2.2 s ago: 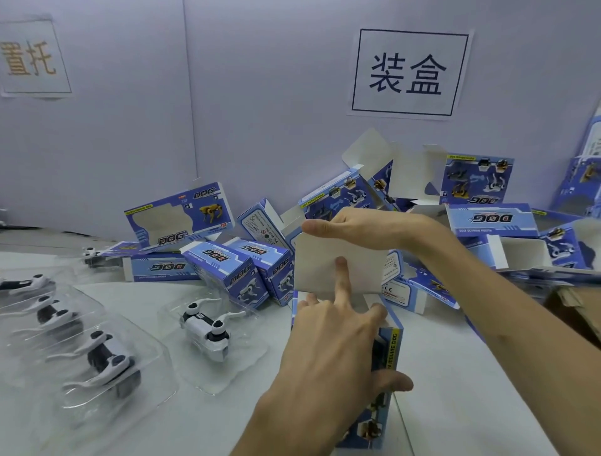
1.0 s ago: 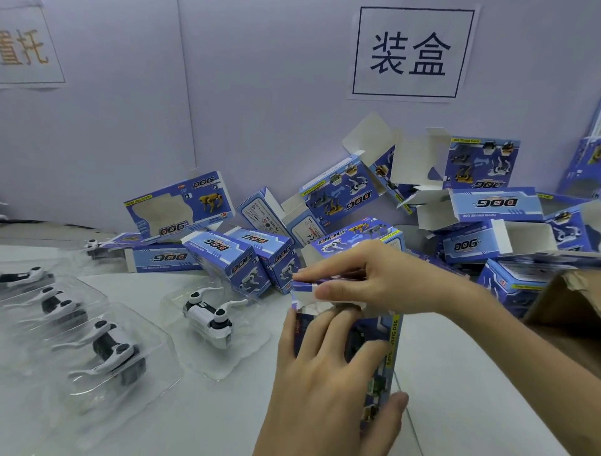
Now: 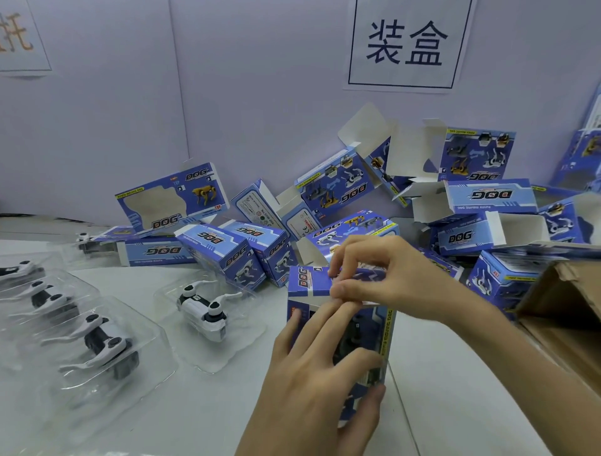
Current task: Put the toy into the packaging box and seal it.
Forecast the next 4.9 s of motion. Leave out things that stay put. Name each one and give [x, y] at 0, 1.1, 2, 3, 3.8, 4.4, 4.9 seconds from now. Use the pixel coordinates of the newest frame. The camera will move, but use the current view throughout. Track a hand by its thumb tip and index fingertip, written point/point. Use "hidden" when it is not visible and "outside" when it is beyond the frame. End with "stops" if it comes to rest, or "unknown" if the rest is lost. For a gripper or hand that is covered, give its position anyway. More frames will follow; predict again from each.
blue DOG toy box: [346, 343] [338, 348] [338, 348] [337, 347] [350, 338] [356, 326] [338, 307]
left hand: [382, 392]/[382, 376] [339, 293]/[343, 273] [315, 301]/[320, 287] [299, 297]/[300, 295] [341, 384]/[308, 299] [327, 342]/[317, 281] [351, 366]/[322, 316]
right hand: [330, 285]/[339, 287] [367, 312]/[365, 290] [374, 310]/[368, 304] [374, 311]/[367, 302] [440, 279]/[399, 304] [406, 326]/[373, 332] [389, 369]/[396, 342]

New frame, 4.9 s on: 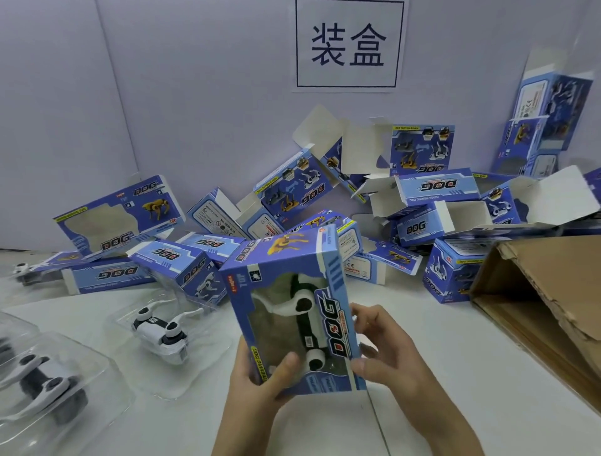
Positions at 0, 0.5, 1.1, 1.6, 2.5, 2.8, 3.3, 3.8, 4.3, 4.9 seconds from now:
blue DOG toy box: [295, 312] [503, 249] hidden hidden hidden hidden hidden hidden hidden hidden
blue DOG toy box: [329, 229] [329, 229] [329, 229] [301, 240] [268, 326] [269, 336] [314, 297] [250, 324] [245, 342] [249, 369]
left hand: [308, 372]/[282, 323] [261, 337]/[278, 319] [275, 341]/[291, 340] [271, 345]/[284, 344] [274, 344]/[266, 338] [266, 340]/[272, 334] [244, 329]/[257, 325] [261, 337]/[264, 327] [292, 363]/[266, 306] [334, 371]/[262, 301]
right hand: [348, 368]/[355, 339] [489, 283]/[488, 276] [304, 287]/[328, 269] [316, 268]/[319, 271] [350, 344]/[354, 338] [365, 333]/[363, 327] [384, 333]/[385, 322] [291, 387]/[297, 385] [368, 332]/[375, 299] [341, 335]/[368, 333]

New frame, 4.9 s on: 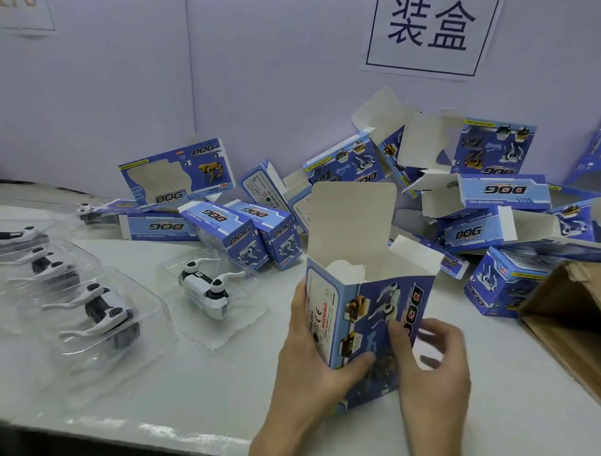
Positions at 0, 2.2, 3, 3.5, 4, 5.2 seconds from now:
blue DOG toy box: [366, 324] [320, 294] [332, 306] [339, 314] [349, 318] [355, 325]
white robot dog toy in clear tray: [204, 291] [479, 177] [435, 285] [427, 296] hidden hidden
left hand: [379, 356]/[314, 274] [326, 334]/[275, 290] [309, 358]/[297, 288] [315, 363]/[311, 290] [319, 362]/[318, 292] [374, 355]/[316, 281]
right hand: [390, 322]/[417, 326] [504, 157]/[489, 164] [427, 286]/[410, 265] [419, 310]/[391, 292] [406, 311]/[394, 310] [353, 281]/[337, 256]

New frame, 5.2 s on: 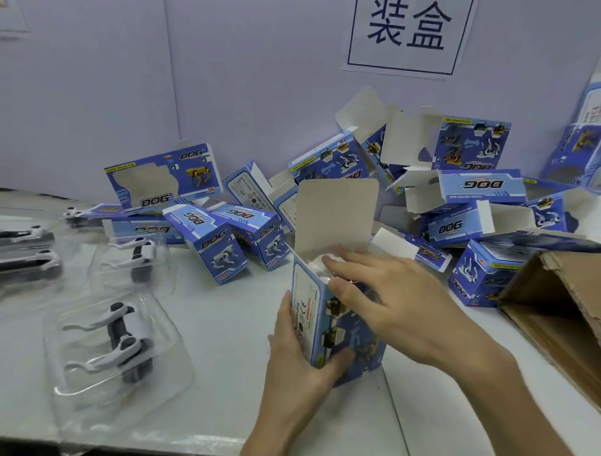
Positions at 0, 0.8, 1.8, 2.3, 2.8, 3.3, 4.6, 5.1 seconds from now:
blue DOG toy box: [338, 320] [345, 323] [347, 325] [350, 324] [352, 324] [352, 327] [351, 315] [348, 316]
left hand: [358, 349]/[300, 279] [346, 286]/[338, 271] [409, 298]/[394, 241] [400, 309]/[386, 257] [390, 308]/[381, 263] [390, 310]/[377, 259] [367, 341]/[372, 320] [360, 346]/[365, 338]
right hand: [334, 277]/[320, 254] [352, 268]/[348, 240] [387, 267]/[386, 239] [330, 112]/[320, 146] [298, 148]/[315, 191] [301, 166]/[337, 192] [348, 252]/[319, 237] [348, 268]/[317, 259]

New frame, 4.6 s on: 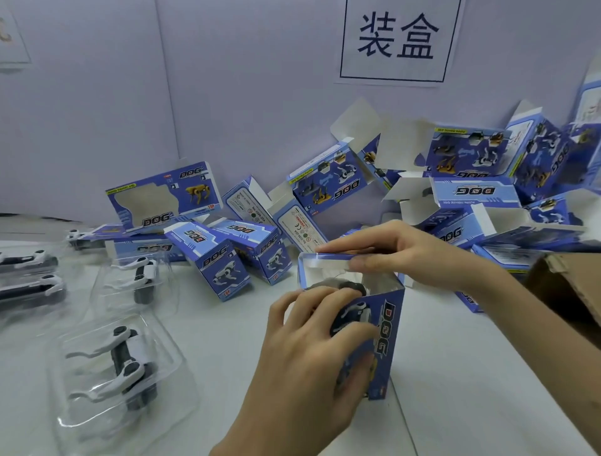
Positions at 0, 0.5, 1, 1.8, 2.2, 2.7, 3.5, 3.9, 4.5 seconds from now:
blue DOG toy box: [355, 331] [352, 333] [352, 331] [347, 334] [347, 336] [350, 335] [339, 333] stops
left hand: [373, 358]/[376, 336] [366, 363]/[371, 354] [360, 349]/[371, 325] [345, 300]/[346, 269] [352, 299]/[349, 273] [352, 303]/[360, 285] [319, 291]/[324, 271] [315, 292]/[322, 274] [316, 289]/[319, 274]
right hand: [348, 266]/[319, 252] [349, 282]/[317, 274] [380, 279]/[366, 271] [383, 305]/[369, 273] [378, 304]/[366, 271] [384, 277]/[378, 268] [375, 303]/[375, 289] [376, 298]/[375, 286] [360, 294]/[352, 276]

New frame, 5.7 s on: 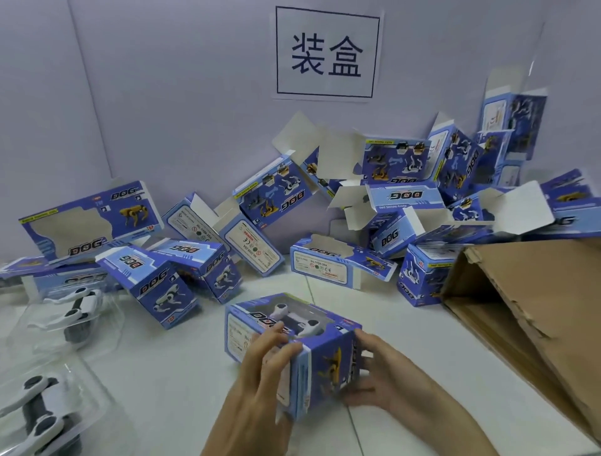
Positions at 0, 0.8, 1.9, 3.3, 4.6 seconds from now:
blue DOG toy box: [296, 350] outside hidden hidden hidden
white robot dog toy in clear tray: [299, 322] outside hidden hidden hidden
white robot dog toy in clear tray: [45, 416] [45, 416] [144, 402] [303, 334] [302, 331]
blue DOG toy box: [398, 232] [398, 232] [398, 232] [391, 232] [340, 244]
left hand: [294, 404]/[304, 346] [315, 429]/[322, 353] outside/[147, 393] [295, 415]/[304, 352] [295, 451]/[308, 354]
right hand: [350, 331]/[330, 349] [463, 293]/[469, 272] [381, 374]/[374, 358] [424, 238]/[430, 236] [348, 214]/[354, 227]

